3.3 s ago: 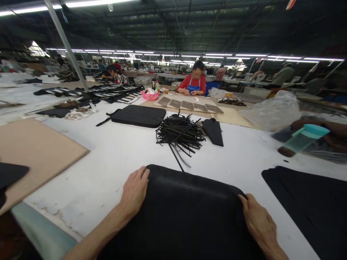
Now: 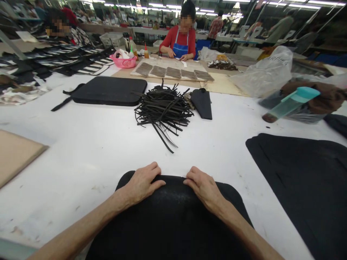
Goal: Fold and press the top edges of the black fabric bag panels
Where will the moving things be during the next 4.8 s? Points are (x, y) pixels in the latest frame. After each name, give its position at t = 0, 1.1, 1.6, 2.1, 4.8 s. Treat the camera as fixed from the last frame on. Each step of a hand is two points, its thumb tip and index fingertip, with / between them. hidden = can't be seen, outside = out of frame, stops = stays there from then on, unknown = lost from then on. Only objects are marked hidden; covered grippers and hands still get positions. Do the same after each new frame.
black fabric bag panel: (173, 220) (178, 220) (177, 221) (179, 220) (185, 214)
left hand: (163, 181)/(158, 180) (139, 180)/(137, 175) unknown
right hand: (185, 180)/(188, 185) (219, 189)/(222, 193) (228, 194)/(228, 190) (218, 184)/(221, 190) (247, 214)/(227, 191)

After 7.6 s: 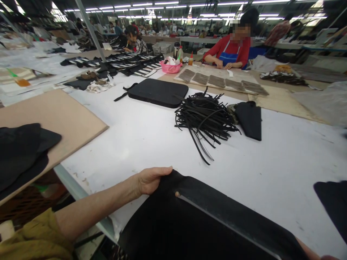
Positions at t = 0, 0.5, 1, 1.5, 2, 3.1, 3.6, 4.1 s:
black fabric bag panel: (198, 227) (204, 235) (205, 240) (203, 236) (205, 239) (199, 201) (197, 196) (197, 196)
thin black strip: hidden hidden hidden hidden hidden (201, 145) (204, 145) (209, 149)
left hand: (172, 169)/(181, 183) (182, 208)/(185, 187) (174, 188)/(177, 181) (162, 193)/(173, 191) (157, 194)/(176, 188) (167, 175)/(173, 173) (200, 161)/(200, 163) (206, 150)/(207, 155)

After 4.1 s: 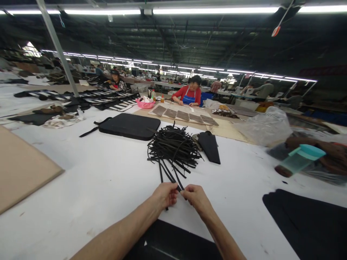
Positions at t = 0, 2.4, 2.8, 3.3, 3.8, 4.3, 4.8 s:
thin black strip: (178, 180) (153, 188) (183, 225) outside outside outside outside
thin black strip: (170, 178) (151, 180) (176, 232) outside outside hidden hidden
left hand: (177, 181)/(178, 187) (158, 163)/(158, 159) (149, 188)/(159, 177) (166, 249)/(169, 243) outside outside outside
right hand: (182, 191)/(185, 196) (159, 191)/(157, 192) outside/(211, 259) outside outside outside outside

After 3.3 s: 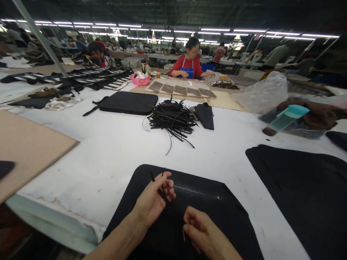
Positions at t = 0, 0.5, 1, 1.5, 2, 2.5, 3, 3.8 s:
thin black strip: (175, 206) (171, 212) (169, 201) (174, 225) (186, 212) (182, 201) (181, 197) (182, 192)
thin black strip: (162, 195) (147, 224) hidden hidden hidden hidden hidden hidden
left hand: (167, 175)/(169, 174) (146, 185)/(145, 196) (139, 213)/(154, 206) (156, 225)/(167, 232) (163, 205)/(159, 216) (153, 192)/(148, 201) (151, 186)/(145, 194) (152, 181)/(147, 187)
right hand: (185, 228)/(188, 230) (194, 221)/(198, 240) (181, 216)/(183, 234) (179, 243)/(177, 243) (213, 213)/(214, 231) (220, 208)/(223, 216) (224, 205)/(225, 214) (223, 200)/(225, 211)

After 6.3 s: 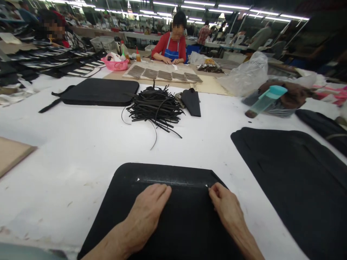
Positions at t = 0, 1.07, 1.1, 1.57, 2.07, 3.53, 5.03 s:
black fabric bag panel: (168, 215) (168, 215) (168, 215) (168, 215) (168, 215) (179, 208) (168, 210)
left hand: (156, 200)/(170, 189) (169, 213)/(177, 197) (168, 212)/(175, 197) (132, 203)/(145, 194) (121, 204)/(136, 195) (124, 201)/(139, 192) (141, 176)/(142, 182)
right hand: (212, 189)/(214, 198) (206, 203)/(194, 189) (206, 203)/(194, 189) (206, 204)/(195, 189) (208, 204)/(196, 190) (236, 181)/(236, 187) (168, 188)/(171, 203)

